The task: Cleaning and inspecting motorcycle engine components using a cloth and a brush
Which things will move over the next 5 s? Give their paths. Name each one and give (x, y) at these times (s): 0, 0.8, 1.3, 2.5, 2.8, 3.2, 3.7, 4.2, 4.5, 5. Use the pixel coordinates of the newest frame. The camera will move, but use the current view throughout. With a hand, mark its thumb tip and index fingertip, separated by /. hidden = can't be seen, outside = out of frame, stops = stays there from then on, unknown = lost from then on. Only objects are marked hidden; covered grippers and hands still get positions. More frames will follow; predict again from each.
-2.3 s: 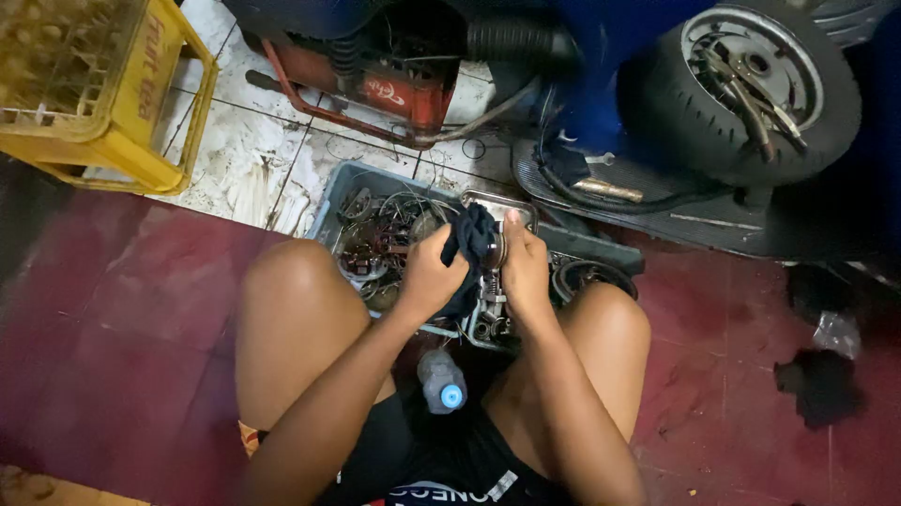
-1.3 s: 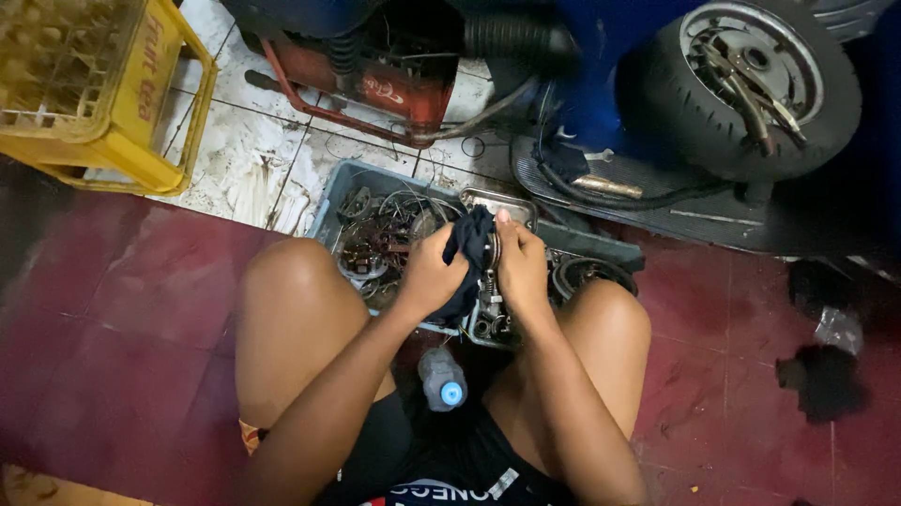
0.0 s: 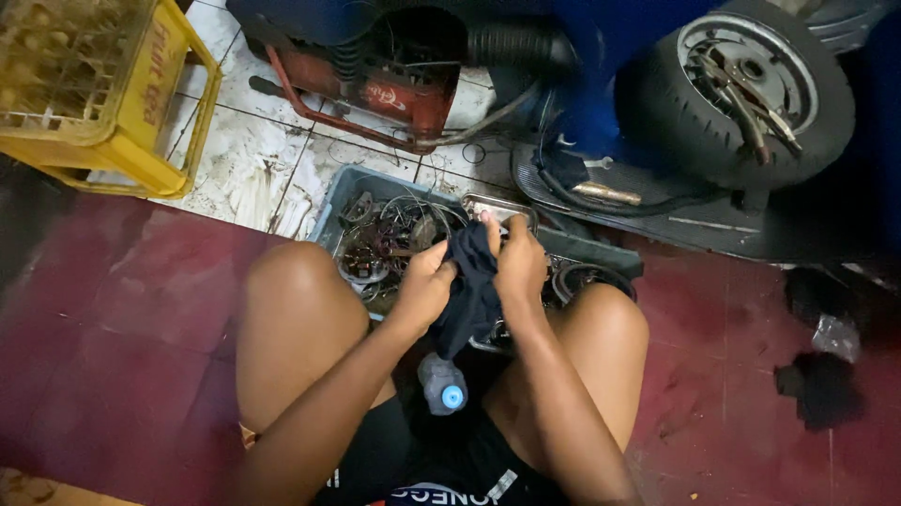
black cloth rag: (469, 281) (441, 271) (457, 268) (469, 284) (466, 280) (466, 278) (449, 257) (472, 265) (491, 251) (504, 267)
smooth silver metal engine housing: (493, 250) (460, 272) (477, 257) (495, 250) (496, 256) (504, 264) (506, 254) (453, 244) (452, 245) (443, 236)
left hand: (456, 263)/(477, 236) (441, 254)/(443, 252) (449, 266)/(444, 240) (458, 264)/(462, 248) (456, 260)/(456, 249) (450, 259)/(464, 246) (428, 239)/(436, 217) (436, 240)/(451, 237) (431, 214)/(456, 227) (402, 206)/(460, 248)
right hand: (488, 219)/(506, 230) (453, 239)/(461, 254) (482, 220)/(487, 234) (503, 214)/(504, 242) (503, 215)/(504, 245) (512, 214)/(504, 233) (517, 208)/(496, 234) (449, 258)/(472, 214) (494, 243)/(493, 204) (517, 225)/(521, 249)

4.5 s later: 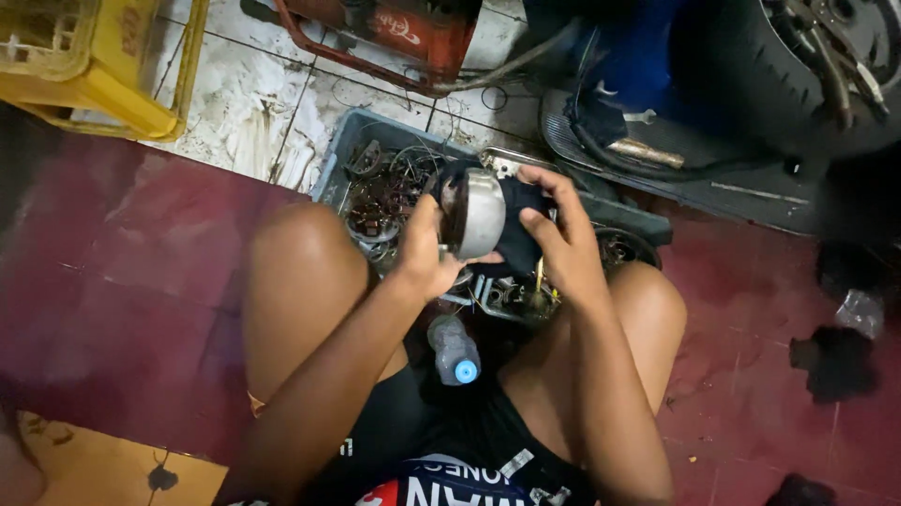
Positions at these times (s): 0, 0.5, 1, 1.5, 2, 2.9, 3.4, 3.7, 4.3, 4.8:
black cloth rag: (518, 225) (531, 242) (531, 215) (490, 212) (486, 191) (565, 230) (552, 242) (541, 247) (471, 246) (477, 261)
left hand: (452, 178)/(479, 193) (421, 170)/(484, 220) (452, 186)/(491, 198) (453, 160)/(490, 157) (452, 173)/(468, 158) (437, 189)/(501, 194) (445, 183)/(480, 166) (421, 179)/(458, 165) (427, 187)/(444, 169) (458, 199)/(464, 185)
right hand: (523, 216)/(525, 170) (550, 196)/(552, 223) (521, 215)/(539, 192) (484, 230)/(493, 213) (486, 224)/(489, 191) (606, 197)/(584, 177) (531, 245)/(560, 213) (525, 248)/(562, 211) (466, 264)/(458, 227) (465, 276)/(456, 250)

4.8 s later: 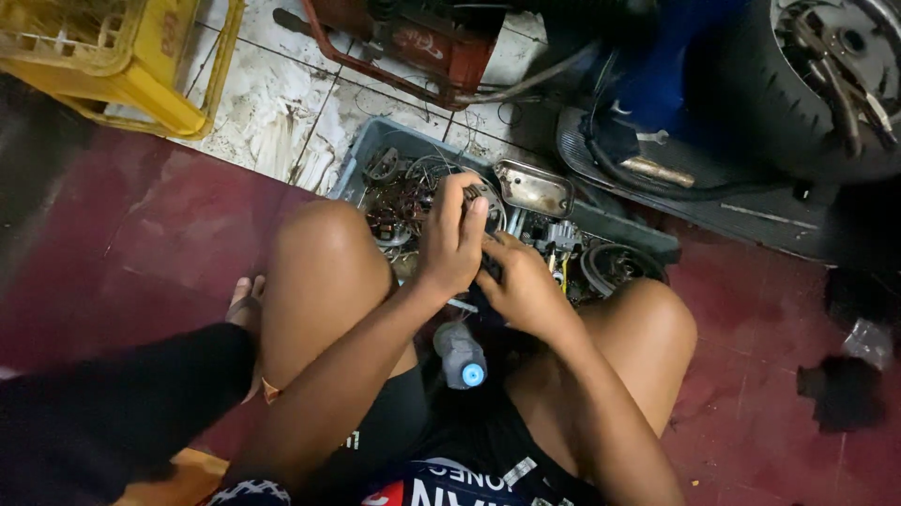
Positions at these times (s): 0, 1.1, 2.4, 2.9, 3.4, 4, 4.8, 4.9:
black cloth rag: (490, 263) (508, 278) (497, 252) (513, 258) (513, 246) (515, 239) (472, 302) (478, 291)
left hand: (476, 199)/(482, 187) (456, 179)/(480, 174) (480, 179)/(494, 184) (485, 191)/(500, 197) (491, 193)/(498, 211) (470, 178)/(496, 184) (477, 164)/(506, 175) (484, 171)/(508, 179)
right hand: (478, 276)/(470, 251) (523, 242)/(518, 209) (503, 257)/(489, 209) (510, 254)/(500, 230) (505, 258)/(503, 238) (522, 235)/(520, 223) (524, 209)/(512, 234) (523, 200)/(511, 224)

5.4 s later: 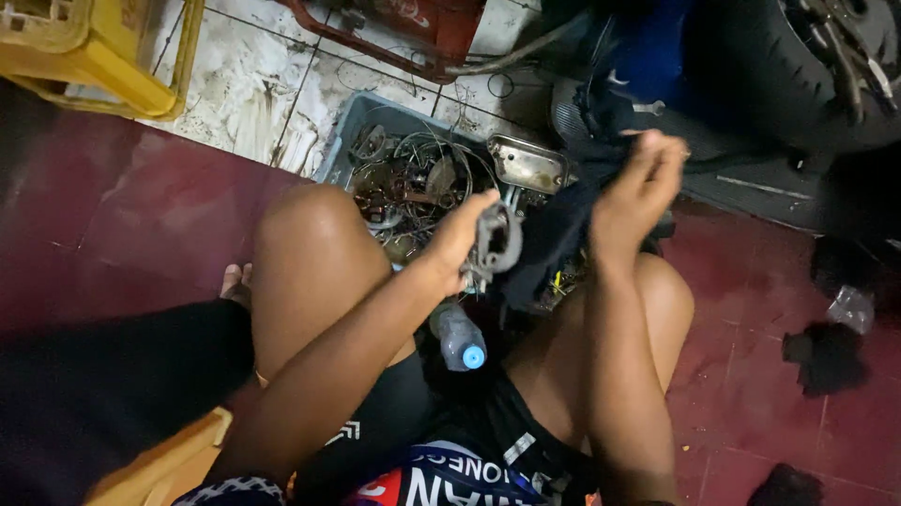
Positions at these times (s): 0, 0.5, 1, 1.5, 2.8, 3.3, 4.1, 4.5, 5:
black cloth rag: (556, 225) (696, 219) (712, 238) (706, 254) (564, 233) (392, 211) stops
smooth silver metal engine housing: (494, 240) (483, 228) (513, 252) (477, 259) (453, 260) stops
grimy round metal engine housing: (367, 142) (367, 142) (367, 142) (367, 142) (370, 161) (399, 133) (426, 189) (451, 174) (460, 192)
wooden paintbrush with black tip: hidden (546, 259) (546, 259) (546, 259) (546, 259) (546, 259) (560, 246) (626, 121) (511, 210)
left hand: (491, 196)/(500, 218) (485, 209)/(462, 196) (522, 247)/(518, 250) (491, 229)/(495, 250) (375, 170)/(364, 165) (422, 117)/(417, 127) (412, 152)/(445, 153) (434, 129)/(465, 149) (441, 151)/(466, 172)
right hand: (655, 139)/(631, 149) (810, 196)/(781, 179) (815, 216)/(781, 198) (794, 217)/(766, 181) (612, 183)/(611, 182) (541, 180)/(544, 188) (546, 261)/(565, 260) (605, 115)/(602, 108) (494, 212)/(488, 200)

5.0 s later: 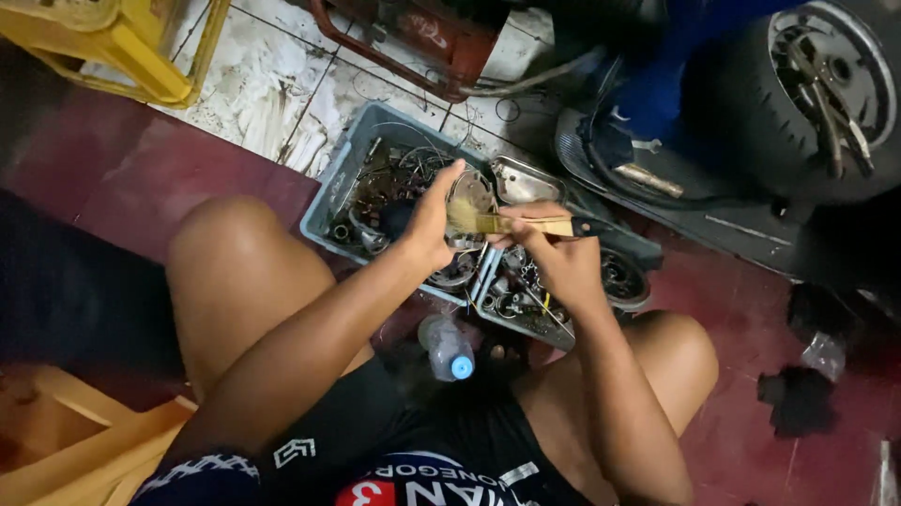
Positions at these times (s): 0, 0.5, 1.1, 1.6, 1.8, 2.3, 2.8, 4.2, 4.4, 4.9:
grimy round metal engine housing: (470, 205) (454, 202) (450, 193) (456, 193) (476, 207) (503, 196) (503, 174) (495, 135) (490, 139) (496, 160)
wooden paintbrush with black tip: (524, 225) (503, 227) (495, 226) (513, 224) (539, 210) (581, 218) (592, 216) (600, 160) (575, 187) (555, 199)
left hand: (458, 164)/(478, 186) (440, 165)/(456, 189) (438, 161)/(460, 183) (441, 157)/(461, 178) (471, 168)/(481, 184) (498, 153)/(490, 173) (509, 139)/(490, 161) (475, 114)/(500, 106) (463, 100)/(513, 101) (475, 114)/(500, 108)
right hand: (506, 226)/(501, 214) (483, 232)/(472, 222) (477, 230)/(468, 227) (496, 231)/(486, 226) (518, 209)/(508, 214) (554, 201)/(540, 224) (571, 191)/(555, 223) (615, 160)/(580, 156) (582, 169)/(546, 177) (532, 175)/(515, 194)

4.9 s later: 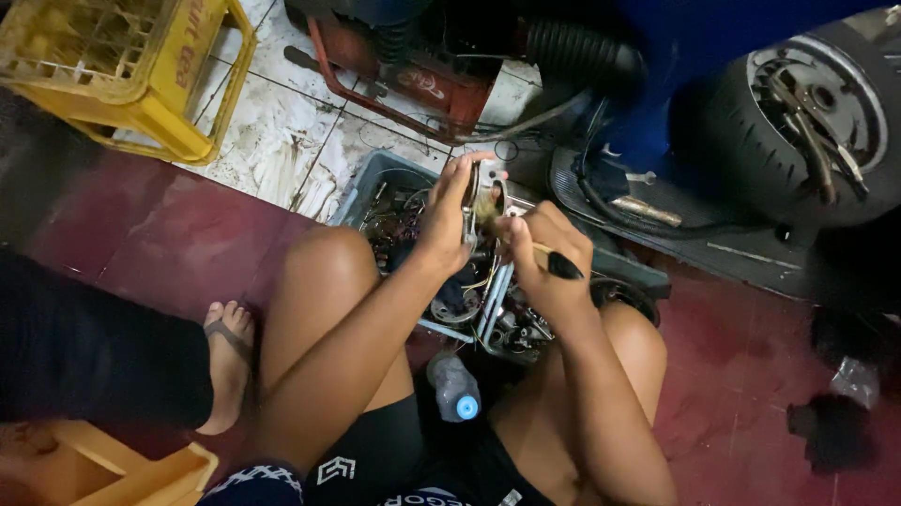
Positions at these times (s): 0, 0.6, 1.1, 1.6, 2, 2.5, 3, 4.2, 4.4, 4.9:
grimy round metal engine housing: (483, 204) (496, 206) (497, 209) (490, 203) (486, 214) (482, 214) (484, 213) (481, 220) (475, 207) (463, 199)
wooden paintbrush with black tip: (528, 242) (600, 225) (586, 224) (577, 224) (535, 254) (524, 247) (521, 257) (542, 237) (565, 238) (537, 261)
left hand: (462, 162)/(487, 155) (480, 173)/(503, 165) (493, 175)/(504, 167) (473, 176)/(484, 168) (479, 174)/(495, 167) (488, 191)/(489, 174) (489, 193)/(491, 181) (470, 179)/(489, 192) (457, 174)/(486, 182) (444, 165)/(486, 162)
right hand: (514, 218)/(501, 235) (612, 197)/(584, 208) (582, 192)/(565, 200) (593, 210)/(560, 212) (523, 226)/(508, 249) (512, 216)/(497, 234) (502, 226)/(501, 254) (551, 210)/(522, 221) (576, 213)/(544, 216) (532, 242)/(512, 261)

